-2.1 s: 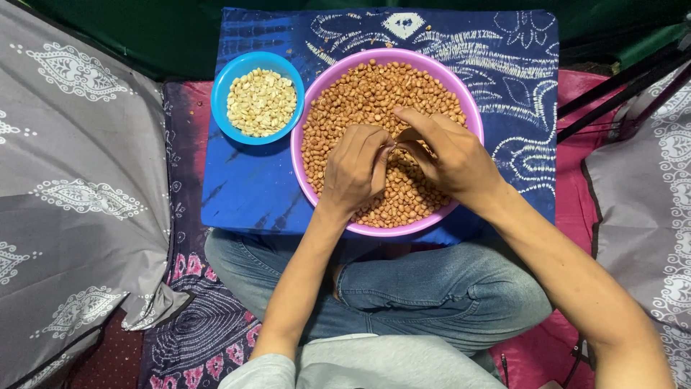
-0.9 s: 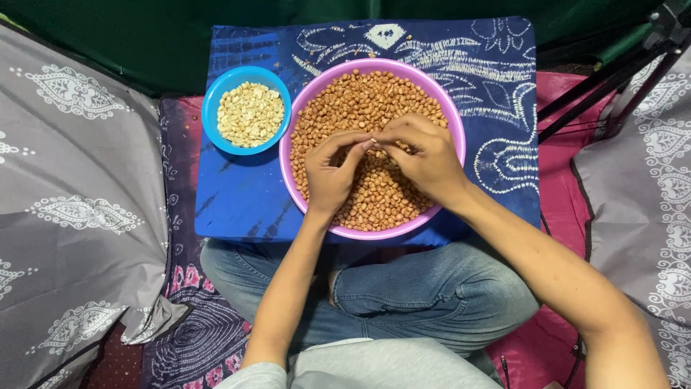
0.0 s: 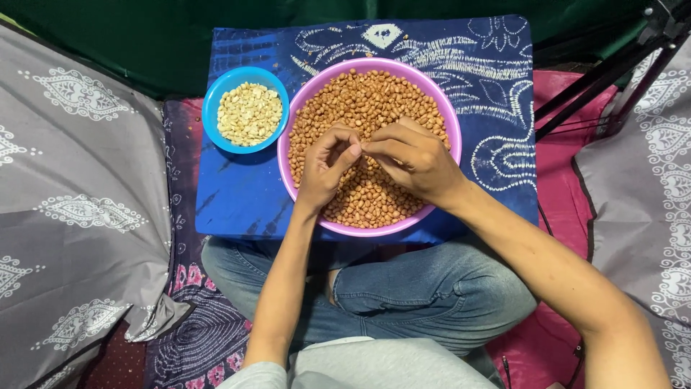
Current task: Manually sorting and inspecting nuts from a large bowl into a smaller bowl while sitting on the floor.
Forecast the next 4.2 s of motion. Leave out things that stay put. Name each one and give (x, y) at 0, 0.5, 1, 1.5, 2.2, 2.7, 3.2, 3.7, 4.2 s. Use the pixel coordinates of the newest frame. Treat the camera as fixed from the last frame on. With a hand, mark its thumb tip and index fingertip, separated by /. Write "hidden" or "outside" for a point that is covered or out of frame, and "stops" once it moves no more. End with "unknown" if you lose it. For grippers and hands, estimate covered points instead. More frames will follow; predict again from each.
peanut: (361, 144) (373, 134) (374, 138) (373, 138) (372, 141) (373, 141) (373, 140) (373, 146) (371, 146)
left hand: (361, 145)/(362, 147) (362, 139)/(364, 131) (366, 146)/(371, 141) (366, 145)/(367, 141) (368, 145)/(364, 145) (362, 142)/(361, 141) (367, 145)/(372, 137) (369, 147)/(365, 137) (367, 146)/(364, 142)
right hand: (371, 150)/(366, 151) (382, 137)/(376, 134) (378, 134)/(373, 140) (374, 132)/(374, 142) (380, 143)/(379, 149) (379, 141)/(374, 146) (378, 147)/(375, 145) (382, 153)/(375, 146) (384, 152)/(376, 145)

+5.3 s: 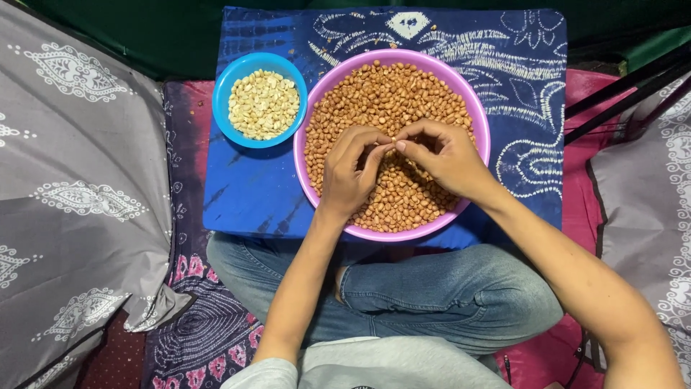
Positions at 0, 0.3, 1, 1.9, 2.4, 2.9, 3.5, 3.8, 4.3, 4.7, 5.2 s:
peanut: (394, 142) (395, 144) (394, 143) (393, 146) (393, 146) (394, 142) (390, 152) (389, 155) (393, 144) stops
left hand: (388, 143)/(388, 140) (391, 146)/(389, 143) (391, 143)/(390, 143) (391, 143)/(392, 144) (391, 145)/(392, 144) (387, 142)/(390, 139) (390, 152)/(387, 153) (388, 153)/(389, 157) (388, 146)/(390, 146) (390, 146)/(390, 140) (390, 147)/(387, 141)

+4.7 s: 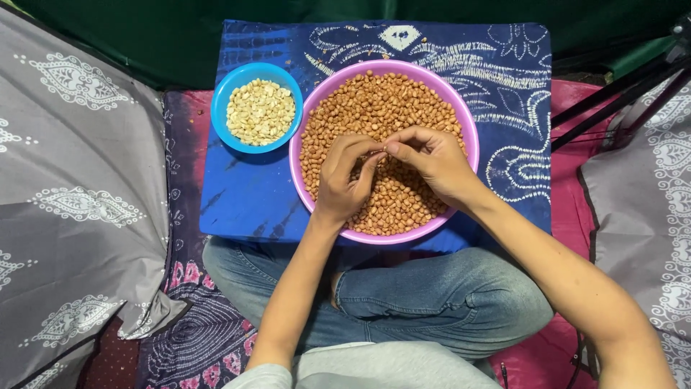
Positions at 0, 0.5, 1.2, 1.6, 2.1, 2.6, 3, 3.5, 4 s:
right hand: (389, 146)/(386, 140) (390, 150)/(384, 147) (389, 151)/(384, 146) (391, 149)/(385, 148) (394, 152)/(389, 152) (390, 161)/(387, 153) (391, 156)/(386, 153) stops

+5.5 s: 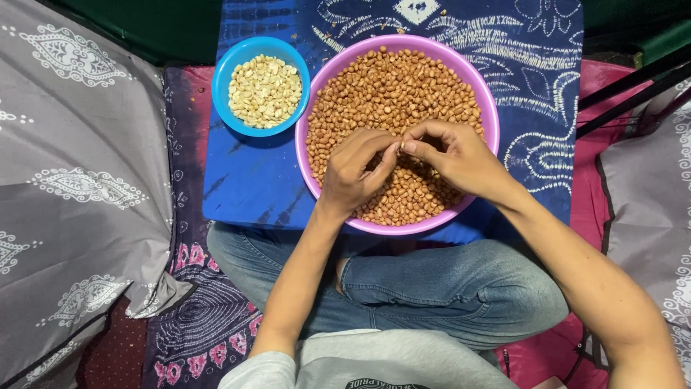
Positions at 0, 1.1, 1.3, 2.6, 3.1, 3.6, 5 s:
right hand: (409, 148)/(401, 148) (410, 144)/(406, 148) (408, 144)/(403, 145) (414, 140)/(410, 148) (408, 137)/(403, 144) (403, 138)/(404, 151) (404, 143)/(402, 133)

